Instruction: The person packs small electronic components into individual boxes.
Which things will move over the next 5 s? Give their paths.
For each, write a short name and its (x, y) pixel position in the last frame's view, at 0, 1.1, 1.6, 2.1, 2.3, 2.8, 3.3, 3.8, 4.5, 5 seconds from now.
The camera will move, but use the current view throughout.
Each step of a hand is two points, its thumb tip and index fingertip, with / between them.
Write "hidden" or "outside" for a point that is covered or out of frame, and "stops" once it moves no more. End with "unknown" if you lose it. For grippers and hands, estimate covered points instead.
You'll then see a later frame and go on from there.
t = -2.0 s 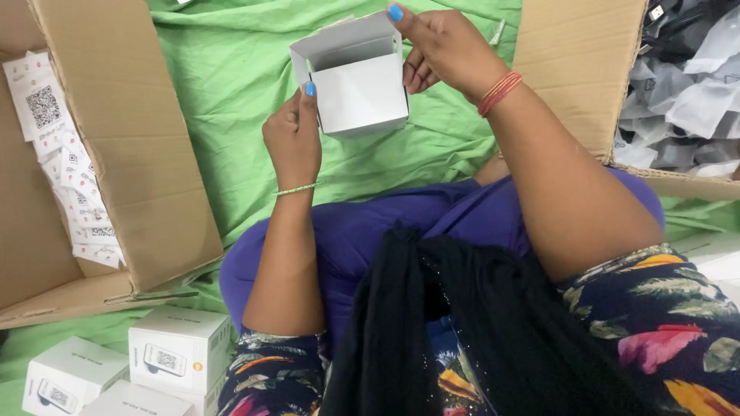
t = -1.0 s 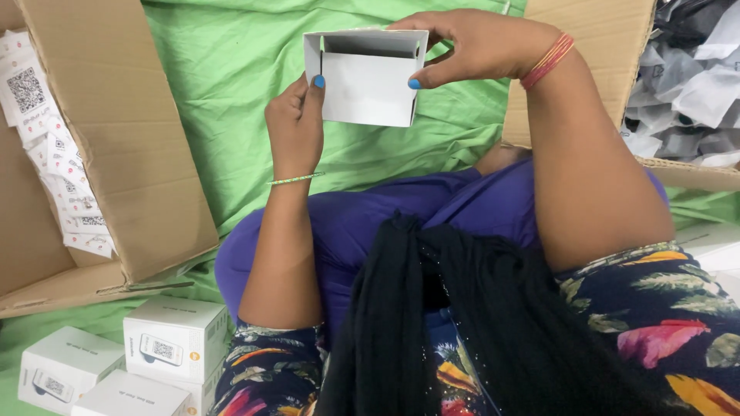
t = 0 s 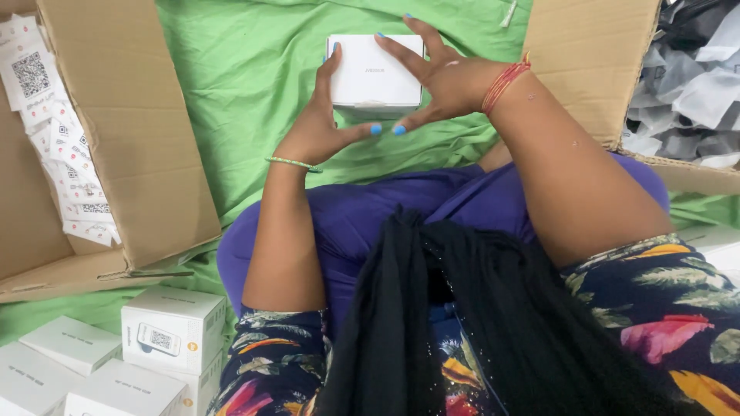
white Jio product box: (375, 74) (344, 51) outside outside outside outside hidden hidden hidden hidden
white Jio product box: (173, 329) (173, 329) (173, 329) (173, 329) (173, 329) (173, 329) (173, 329) (176, 273) (166, 267) (58, 84)
left hand: (374, 131)/(334, 46) (312, 78)/(304, 72) (394, 69)/(346, 27) outside outside outside (231, 149)/(187, 112) (192, 274)/(158, 282) (184, 268)/(150, 284) (78, 164)/outside
right hand: (405, 135)/(379, 36) (378, 51)/(394, 49) (447, 7)/outside unknown

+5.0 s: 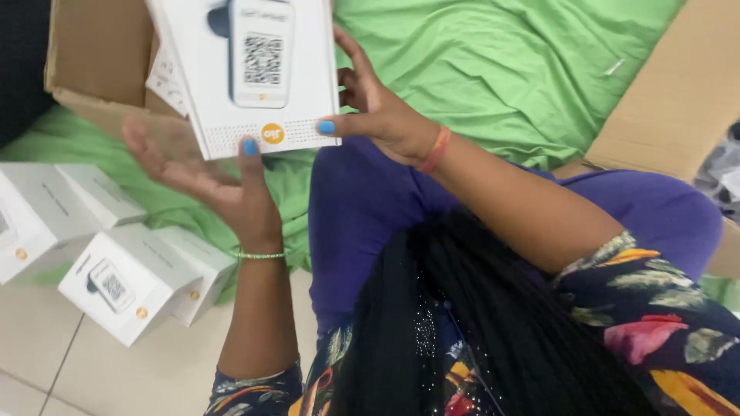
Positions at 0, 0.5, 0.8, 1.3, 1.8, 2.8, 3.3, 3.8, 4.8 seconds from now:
white Jio product box: (254, 72) (527, 38) (511, 23) (510, 22) (508, 29) (516, 16) (513, 15) (514, 16) (520, 19)
left hand: (235, 147)/(157, 137) outside (451, 43)/outside (464, 109)/(503, 25) (472, 109)/(492, 19) (469, 20)/(459, 20) (481, 2)/(471, 1) (490, 20)/outside (470, 26)/outside
right hand: (323, 139)/(325, 40) (623, 12)/outside (541, 33)/(542, 28) (537, 53)/(547, 53) (539, 43)/(536, 48) (510, 92)/(508, 50) (500, 110)/(490, 80) (507, 113)/(496, 64) (470, 35)/(477, 11)

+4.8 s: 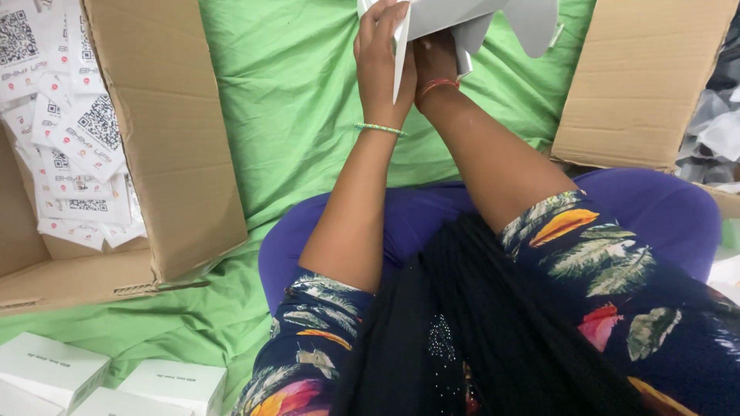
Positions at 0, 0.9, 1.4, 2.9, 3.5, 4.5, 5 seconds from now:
white Jio product box: (445, 29) (451, 32) (482, 57) (418, 57) (443, 35) (423, 25) (451, 67)
black cable in plastic wrap: hidden (529, 106) (561, 22) hidden hidden hidden hidden
left hand: (399, 40)/(405, 2) (418, 85)/(424, 16) (489, 43)/outside (401, 105)/(363, 45) (396, 50)/(382, 29) (379, 56)/(361, 24) (351, 51)/(359, 66)
right hand: (405, 50)/(407, 28) (510, 125)/(506, 88) outside (453, 102)/(453, 41) (501, 29)/(482, 23) (461, 77)/(451, 18) (497, 14)/(475, 29)

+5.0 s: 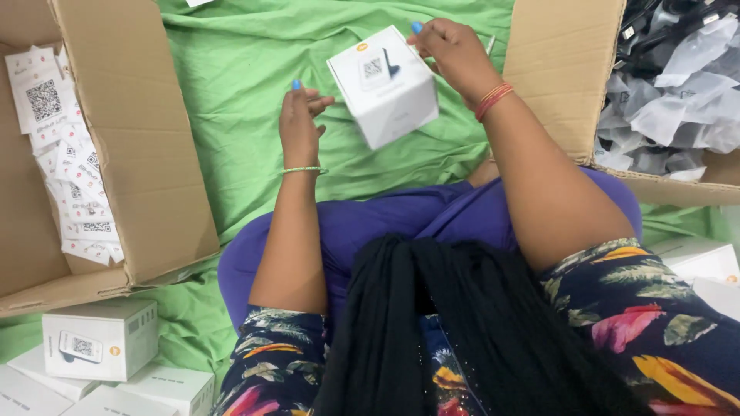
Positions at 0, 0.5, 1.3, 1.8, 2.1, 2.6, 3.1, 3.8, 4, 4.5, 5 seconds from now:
white Jio product box: (384, 87) (370, 86) outside outside outside hidden hidden hidden hidden hidden hidden
white Jio product box: (101, 339) (101, 339) (101, 339) (101, 339) (101, 339) (101, 339) (105, 374) (166, 362) (165, 375) (289, 183) (353, 107)
left hand: (298, 85)/(314, 96) (338, 97)/(319, 80) (557, 97)/outside outside outside (493, 153)/(461, 98) (150, 360)/(102, 375) (214, 345)/(137, 394) (220, 373)/outside (318, 280)/(303, 221) (395, 164)/(374, 105)
right hand: (416, 32)/(407, 47) (391, 73)/(397, 60) outside outside outside (537, 176)/(510, 101) (177, 351)/(146, 328) (208, 357)/(182, 323) (173, 364)/(162, 311) (378, 206)/(352, 107) (378, 141)/(382, 129)

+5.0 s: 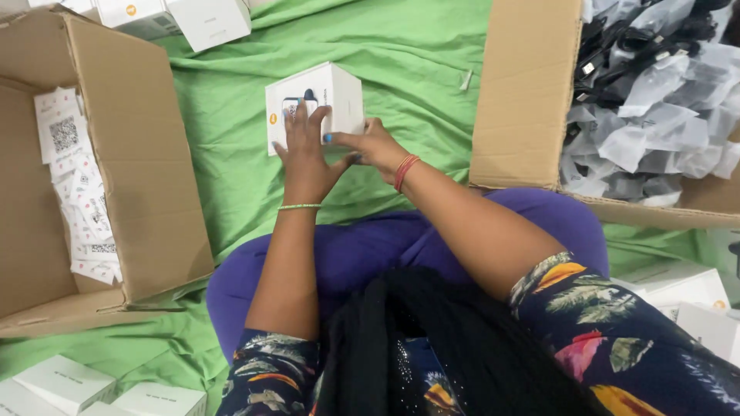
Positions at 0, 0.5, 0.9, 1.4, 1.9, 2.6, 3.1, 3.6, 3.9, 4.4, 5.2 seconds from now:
white Jio product box: (313, 110) (308, 123) (316, 120) (324, 117) (337, 118) (332, 116) (334, 116) (341, 121) (359, 122) (358, 123) (365, 114)
left hand: (351, 158)/(328, 107) (335, 145)/(288, 103) (351, 170)/(293, 106) (357, 159)/(311, 102) (357, 179)/(328, 102) (315, 118)/(307, 92) (307, 103)/(310, 91) (313, 102)/(319, 90) (327, 106)/(335, 102) (329, 109)/(332, 96) (349, 128)/(337, 90)
right hand: (333, 138)/(342, 130) (357, 138)/(375, 125) (353, 137)/(372, 111) (367, 113)/(370, 126) (396, 77)/(392, 82) (362, 108)/(385, 69) (355, 162)/(370, 157) (359, 165)/(358, 152) (373, 166)/(346, 132) (359, 141)/(333, 123) (357, 130)/(367, 125)

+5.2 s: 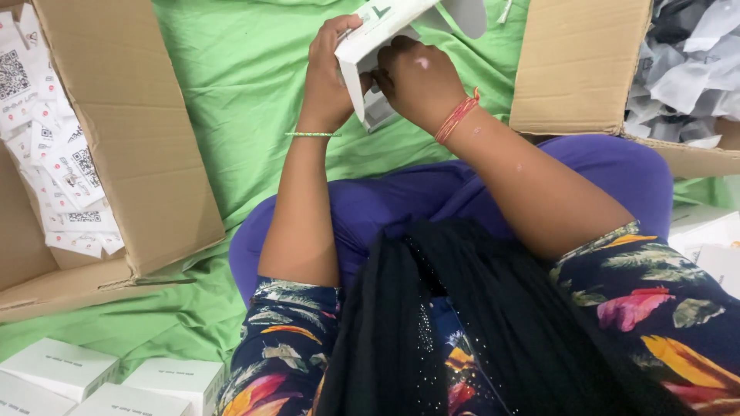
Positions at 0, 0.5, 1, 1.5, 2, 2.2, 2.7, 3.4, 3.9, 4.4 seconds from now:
white Jio product box: (387, 52) (388, 44) (392, 36) (388, 35) (417, 61) (469, 37) (469, 37) (386, 67) (387, 68) (395, 59)
black cable in plastic wrap: hidden hidden hidden (402, 84) outside outside outside outside stops
left hand: (365, 71)/(354, 23) (376, 61)/(354, 20) (384, 60)/(358, 16) (380, 60)/(354, 15) (375, 81)/(398, 37) outside outside (350, 73)/(326, 70) (377, 71)/(336, 54) (343, 53)/(336, 36)
right hand: (376, 72)/(388, 66) (372, 81)/(363, 41) (356, 50)/(359, 33) (420, 83)/(402, 49) (529, 1)/outside outside outside (428, 40)/(428, 18) (436, 73)/(434, 27) (429, 30)/(439, 17)

